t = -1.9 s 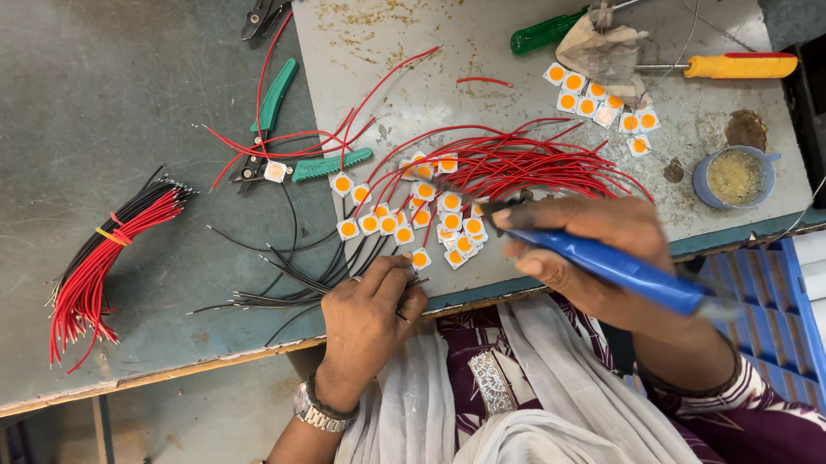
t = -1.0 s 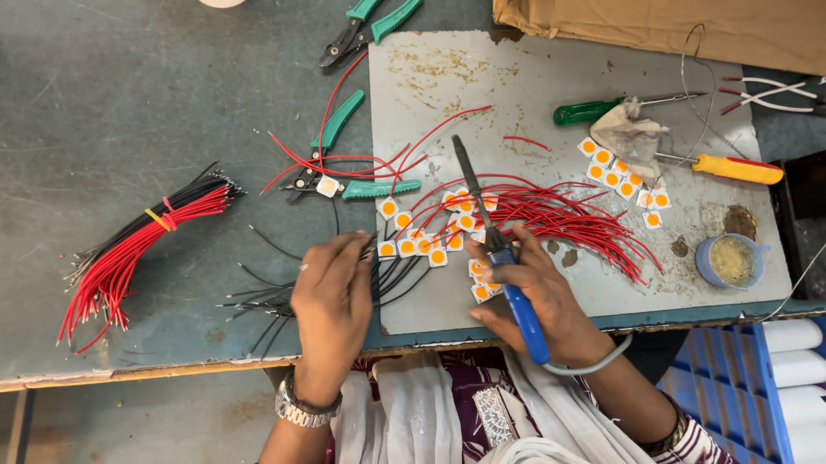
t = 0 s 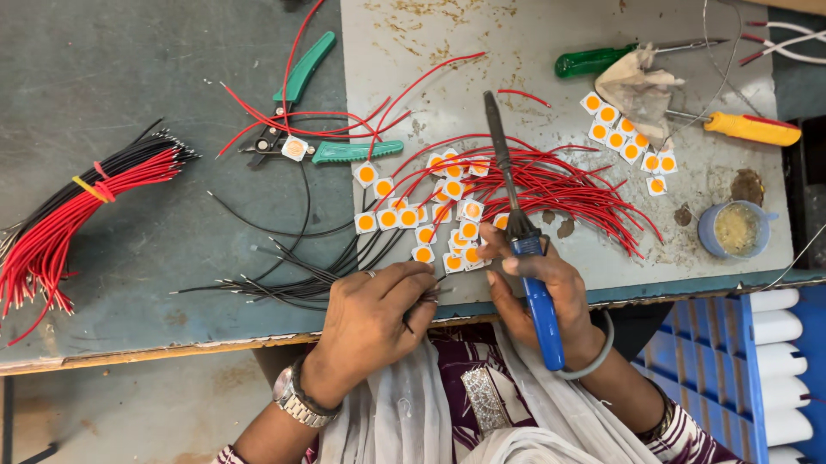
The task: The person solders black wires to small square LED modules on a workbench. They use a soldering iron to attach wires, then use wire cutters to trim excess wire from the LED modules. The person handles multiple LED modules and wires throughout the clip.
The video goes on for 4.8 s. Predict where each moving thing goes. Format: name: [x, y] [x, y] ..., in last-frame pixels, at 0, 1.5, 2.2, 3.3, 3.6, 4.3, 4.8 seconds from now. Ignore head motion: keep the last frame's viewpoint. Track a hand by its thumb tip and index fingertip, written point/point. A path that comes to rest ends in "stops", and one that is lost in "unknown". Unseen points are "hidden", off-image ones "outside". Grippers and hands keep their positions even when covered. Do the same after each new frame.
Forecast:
blue soldering iron: [527, 251] [595, 298] [584, 315] [610, 292] [605, 248] [491, 226] [475, 242]
left hand: [429, 298]/[429, 282] [425, 282]/[425, 270] [432, 280]/[432, 268] [435, 280]/[434, 268] [434, 281]/[432, 271] [423, 283]/[413, 274] [387, 245]/[384, 225]
right hand: [490, 276]/[510, 260] [558, 291]/[561, 281] [541, 308]/[543, 300] [574, 284]/[577, 273] [589, 253]/[588, 219] [465, 271]/[474, 238] [462, 276]/[464, 259]

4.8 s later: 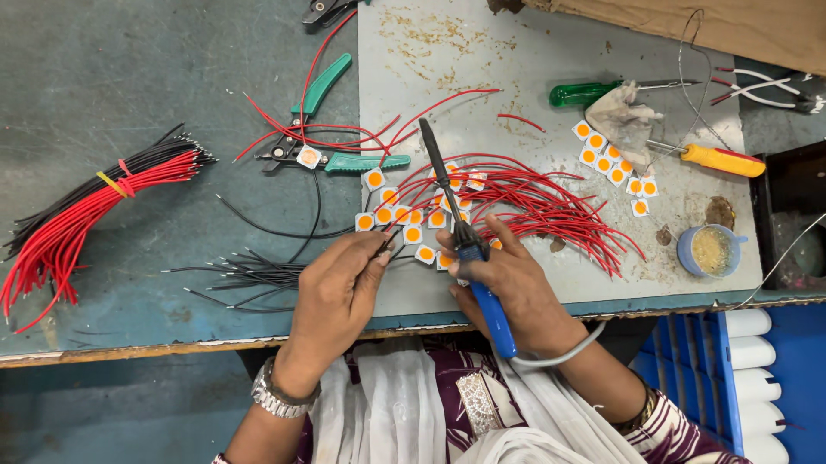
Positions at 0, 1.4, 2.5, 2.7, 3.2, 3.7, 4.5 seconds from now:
blue soldering iron: [470, 255] [464, 275] [597, 322] [583, 318] [563, 327] [583, 317] [599, 306]
left hand: [386, 254]/[384, 235] [417, 321]/[409, 312] [420, 320]/[415, 308] stops
right hand: [456, 288]/[459, 271] [444, 296]/[450, 287] [569, 323]/[564, 308] [547, 317]/[544, 306] [518, 325]/[518, 316] [538, 314]/[536, 307] [552, 299]/[553, 291]

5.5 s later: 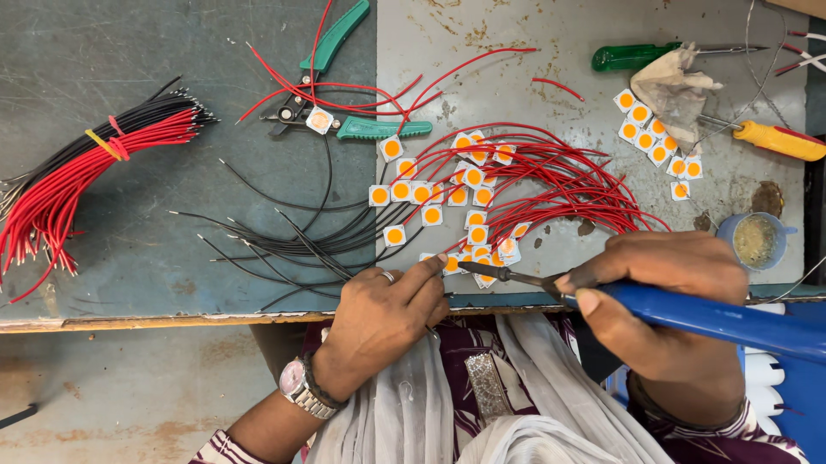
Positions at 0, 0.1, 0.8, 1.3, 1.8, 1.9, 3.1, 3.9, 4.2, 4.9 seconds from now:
blue soldering iron: [626, 299] [633, 294] [506, 244] [497, 236] [521, 250] [531, 254] [605, 321] [612, 331] [602, 327] [640, 307]
left hand: [437, 299]/[429, 284] [438, 299]/[429, 285] [403, 269]/[397, 234] [434, 292]/[442, 262] [439, 304]/[438, 289] [444, 298]/[436, 291] [442, 285]/[436, 281] [449, 282]/[445, 276] [451, 281]/[448, 273] [454, 281]/[452, 271]
right hand: [584, 293]/[578, 283] [598, 290]/[593, 278] [486, 285]/[491, 256] [466, 272]/[478, 245] [479, 274]/[505, 259] [489, 277]/[519, 264] [565, 316]/[561, 304] [564, 324]/[558, 309] [558, 322]/[553, 308] [602, 302]/[597, 285]

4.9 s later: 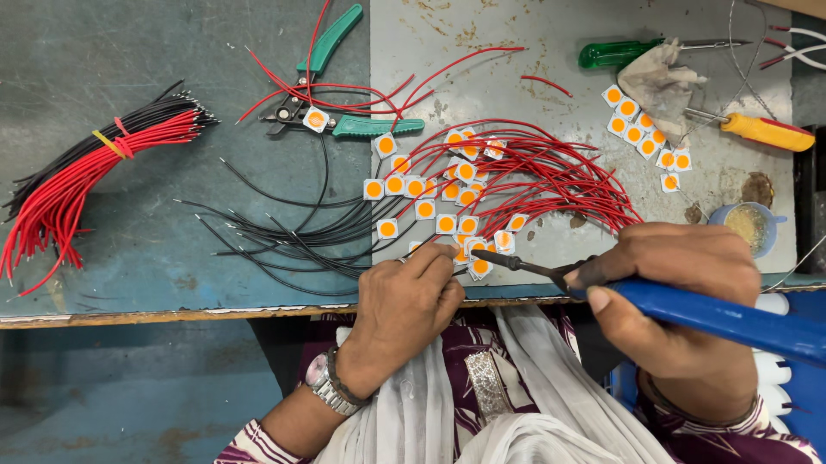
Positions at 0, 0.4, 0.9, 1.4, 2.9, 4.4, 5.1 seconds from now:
blue soldering iron: [632, 295] [562, 229] [496, 237] [512, 243] [655, 266] [604, 313] [638, 287]
left hand: [452, 278]/[450, 268] [451, 282]/[448, 272] [393, 242]/[386, 234] [424, 273]/[430, 239] [436, 293]/[433, 282] [446, 289]/[444, 271] [446, 289]/[445, 274]
right hand: [595, 291]/[590, 275] [535, 258]/[537, 235] [466, 276]/[480, 258] [475, 275]/[500, 263] [677, 284]/[721, 258] [554, 299]/[549, 289] [599, 276]/[601, 259]

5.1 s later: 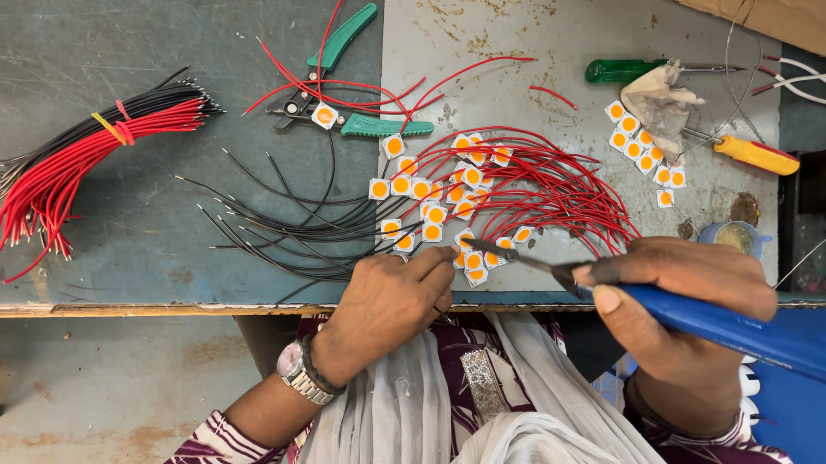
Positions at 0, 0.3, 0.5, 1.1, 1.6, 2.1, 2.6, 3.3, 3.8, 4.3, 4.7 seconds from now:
blue soldering iron: [632, 298] [543, 237] [519, 239] [496, 246] [503, 251] [612, 256] [621, 309] [580, 336] [631, 314] [593, 318] [603, 315]
left hand: [440, 292]/[439, 277] [434, 279]/[431, 268] [415, 264]/[407, 239] [425, 289]/[425, 278] [434, 289]/[425, 279] [435, 295]/[430, 282] [441, 294]/[435, 277] [446, 288]/[444, 272] stops
right hand: [596, 285]/[597, 269] [525, 267]/[525, 239] [497, 269]/[506, 249] [480, 276]/[485, 256] [486, 278]/[495, 260] [626, 299]/[637, 248] [596, 299]/[595, 287] [532, 318]/[536, 310] [575, 296]/[577, 288] [543, 305]/[542, 294] [550, 300]/[550, 291]

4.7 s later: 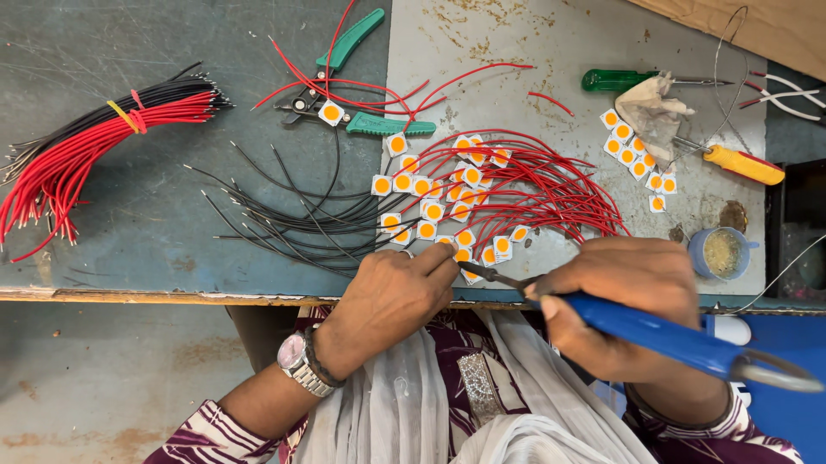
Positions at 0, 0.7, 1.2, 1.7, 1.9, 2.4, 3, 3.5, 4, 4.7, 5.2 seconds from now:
blue soldering iron: [596, 313] [601, 291] [547, 230] [521, 239] [533, 233] [498, 227] [450, 190] [461, 125] [468, 107] [520, 148] [564, 146]
bunch of LED modules with red and black wires: [409, 197] [409, 197] [409, 197] [409, 197] [412, 205] [408, 213] [401, 200] [407, 200] [259, 75] outside outside
left hand: [443, 289]/[437, 279] [439, 290]/[435, 282] [373, 198]/[337, 184] [359, 198]/[350, 196] [387, 244]/[339, 180] [352, 272]/[334, 238] [358, 227]/[356, 216] [360, 227]/[332, 205] [120, 87]/[74, 93] outside [171, 45]/[124, 43]
right hand: [545, 298]/[545, 290] [569, 284]/[568, 265] [542, 266]/[543, 231] [511, 261]/[510, 234] [524, 263]/[524, 236] [486, 262]/[488, 228] [428, 251]/[445, 200] [440, 190]/[452, 129] [446, 172]/[461, 114] [465, 188]/[510, 148] [510, 178]/[557, 144]

